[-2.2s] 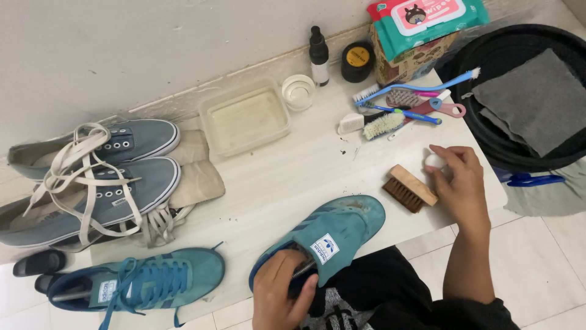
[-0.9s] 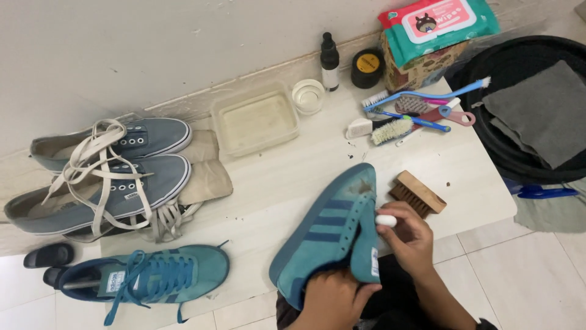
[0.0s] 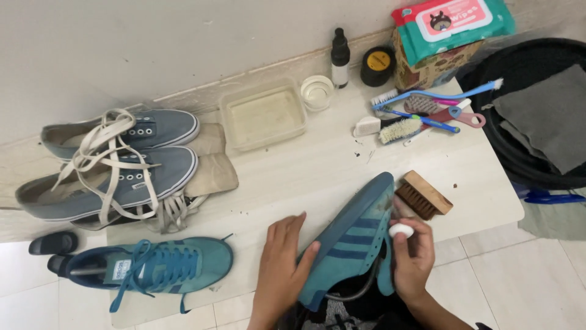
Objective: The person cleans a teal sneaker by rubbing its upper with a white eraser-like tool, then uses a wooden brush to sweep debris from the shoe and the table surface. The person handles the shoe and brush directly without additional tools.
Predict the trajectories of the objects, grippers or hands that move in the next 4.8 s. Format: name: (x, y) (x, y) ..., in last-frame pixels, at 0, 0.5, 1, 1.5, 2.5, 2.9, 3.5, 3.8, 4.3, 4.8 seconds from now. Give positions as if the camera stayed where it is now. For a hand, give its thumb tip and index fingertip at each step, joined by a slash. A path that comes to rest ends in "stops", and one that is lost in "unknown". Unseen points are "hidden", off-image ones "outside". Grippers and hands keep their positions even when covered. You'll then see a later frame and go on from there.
unlaced teal sneaker: (353, 243) (331, 229) (306, 153) (297, 139) (303, 172) (307, 165) (307, 162) (309, 160) stops
round white eraser: (401, 230) (391, 224) (328, 129) (301, 187) (340, 156) (341, 155) (343, 156) (343, 155) (336, 169) (350, 140)
left hand: (315, 242)/(305, 215) (314, 244)/(299, 189) (290, 144)/(274, 111) (291, 116)/(249, 80) (321, 125)/(333, 80) (321, 114)/(330, 77) (325, 110)/(338, 78) (325, 110)/(336, 78) (322, 108)/(335, 76) (329, 110)/(334, 72)
right hand: (399, 234)/(402, 224) (385, 229)/(386, 217) (317, 134)/(322, 113) (291, 192)/(285, 179) (333, 165)/(333, 141) (336, 166)/(341, 146) (339, 174)/(347, 151) (340, 166)/(346, 148) (334, 181)/(334, 162) (345, 151)/(351, 133)

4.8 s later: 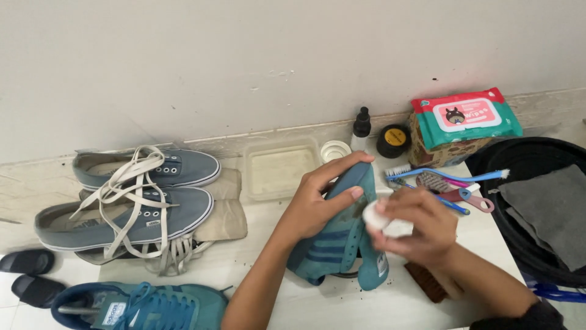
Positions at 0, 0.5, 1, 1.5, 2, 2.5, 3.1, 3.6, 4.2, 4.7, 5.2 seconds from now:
unlaced teal sneaker: (339, 231) (336, 230) (339, 231) (338, 230) (337, 227) (338, 229) (354, 229) (357, 233) (353, 227) (344, 223) (344, 215)
round white eraser: (375, 215) (370, 225) (359, 246) (368, 232) (371, 220) (355, 246) (375, 217) (376, 215) (371, 210) (364, 230) (369, 193)
left hand: (364, 190)/(370, 156) (360, 193)/(371, 161) (363, 194)/(374, 163) (362, 193)/(373, 162) (357, 187)/(369, 157) (358, 190)/(367, 159) (361, 202)/(339, 174) (356, 209)/(347, 186) (352, 205)/(344, 183) (349, 201)/(341, 179) (351, 181)/(340, 154)
right hand: (369, 225)/(377, 210) (364, 242)/(375, 221) (355, 257)/(360, 239) (362, 247)/(374, 231) (364, 233)/(378, 215) (352, 259)/(357, 240) (365, 232)/(375, 210) (367, 228)/(374, 214) (364, 221)/(371, 208) (358, 244)/(361, 229) (355, 205)/(364, 191)

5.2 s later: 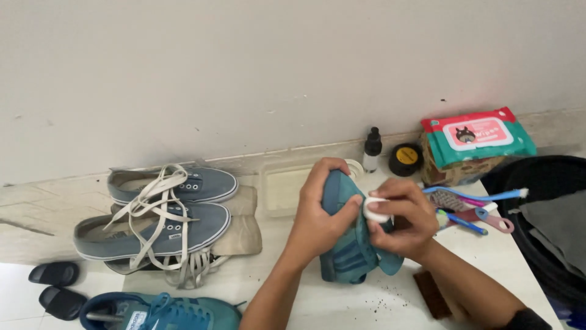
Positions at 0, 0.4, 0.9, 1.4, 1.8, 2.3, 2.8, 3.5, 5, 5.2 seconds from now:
round white eraser: (376, 209) (375, 199) (370, 224) (375, 199) (371, 222) (376, 206) (369, 232) (366, 233) (371, 235) (377, 205)
left hand: (357, 197)/(348, 171) (354, 194)/(346, 171) (357, 199)/(347, 176) (357, 199)/(346, 178) (358, 202)/(349, 179) (357, 202)/(349, 179) (361, 207)/(351, 182) (360, 205)/(352, 182) (362, 207)/(353, 184) (360, 199)/(349, 178)
right hand: (364, 221)/(372, 207) (365, 202)/(371, 192) (360, 234)/(364, 222) (366, 203)/(371, 193) (362, 243)/(368, 224) (366, 214)/(372, 201) (359, 250)/(364, 234) (360, 258)/(366, 236) (359, 247)/(366, 234) (369, 210)/(373, 198)

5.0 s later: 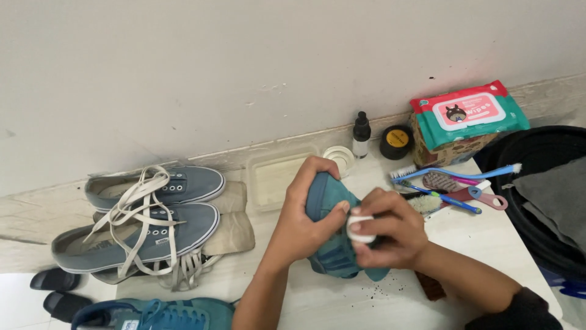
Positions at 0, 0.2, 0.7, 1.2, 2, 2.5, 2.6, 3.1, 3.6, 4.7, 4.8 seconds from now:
unlaced teal sneaker: (339, 227) (342, 227) (329, 240) (326, 231) (327, 231) (327, 236) (327, 232) (325, 234) (325, 234) (333, 224) (333, 225)
round white eraser: (360, 229) (364, 198) (356, 228) (351, 208) (338, 246) (355, 218) (343, 243) (353, 219) (349, 238) (370, 285) (370, 285)
left hand: (347, 203)/(337, 178) (344, 195)/(332, 172) (336, 187)/(342, 184) (335, 174)/(336, 169) (343, 185)/(350, 185) (339, 182)/(343, 181) (338, 182)/(342, 181) (336, 181)/(338, 179) (339, 184)/(341, 180) stops
right hand: (348, 243)/(355, 229) (356, 204)/(360, 191) (348, 241)/(352, 231) (345, 221)/(348, 210) (336, 265)/(336, 250) (347, 230)/(354, 217) (339, 266)/(339, 255) (341, 233)/(352, 220) (343, 255)/(347, 246) (380, 290)/(340, 245) (378, 294)/(349, 238)

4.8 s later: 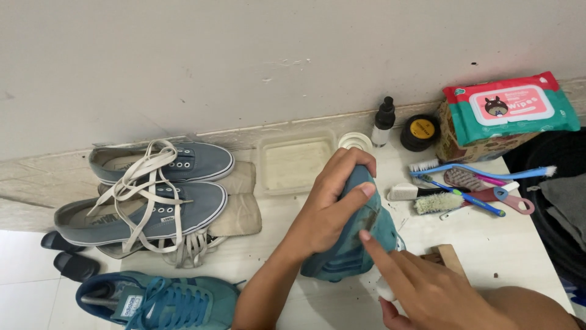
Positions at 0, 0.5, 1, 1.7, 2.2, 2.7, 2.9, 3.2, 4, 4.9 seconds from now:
round white eraser: (385, 289) (390, 284) (400, 226) (389, 226) (388, 232) (387, 227) (391, 217) (390, 220) (387, 228) (388, 260)
right hand: (392, 297)/(367, 237) (393, 297)/(373, 234) (391, 233)/(394, 217) (379, 227)/(385, 213) (377, 236)/(386, 222) (376, 230)/(384, 219) (384, 224)/(388, 205) (379, 229)/(387, 208) (375, 230)/(384, 215) (383, 265)/(373, 208)

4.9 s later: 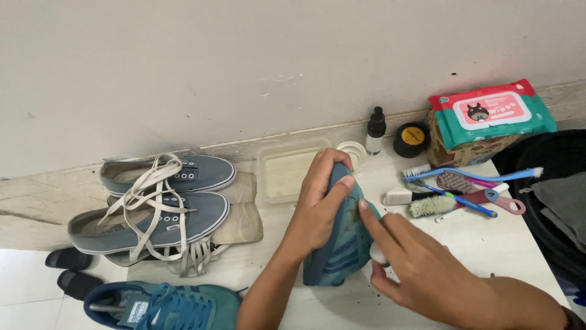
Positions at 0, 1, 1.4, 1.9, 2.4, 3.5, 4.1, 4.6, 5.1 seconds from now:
unlaced teal sneaker: (343, 229) (342, 224) (336, 213) (342, 205) (338, 199) (328, 190) stops
round white eraser: (379, 254) (386, 267) (362, 206) (351, 228) (349, 227) (353, 219) (351, 227) (359, 212) (356, 215)
left hand: (349, 176)/(351, 174) (341, 174)/(345, 171) (343, 176)/(317, 153) (335, 186)/(310, 152) (333, 181)/(314, 151) (324, 174)/(294, 145) (323, 176)/(295, 146) (326, 177)/(297, 148) (323, 176)/(300, 149)
right hand: (376, 260)/(362, 205) (380, 275)/(363, 239) (356, 216)/(356, 203) (347, 235)/(346, 226) (344, 238)/(350, 221) (347, 230)/(352, 218) (343, 238)/(347, 224) (351, 225)/(358, 210) (348, 227)/(359, 213)

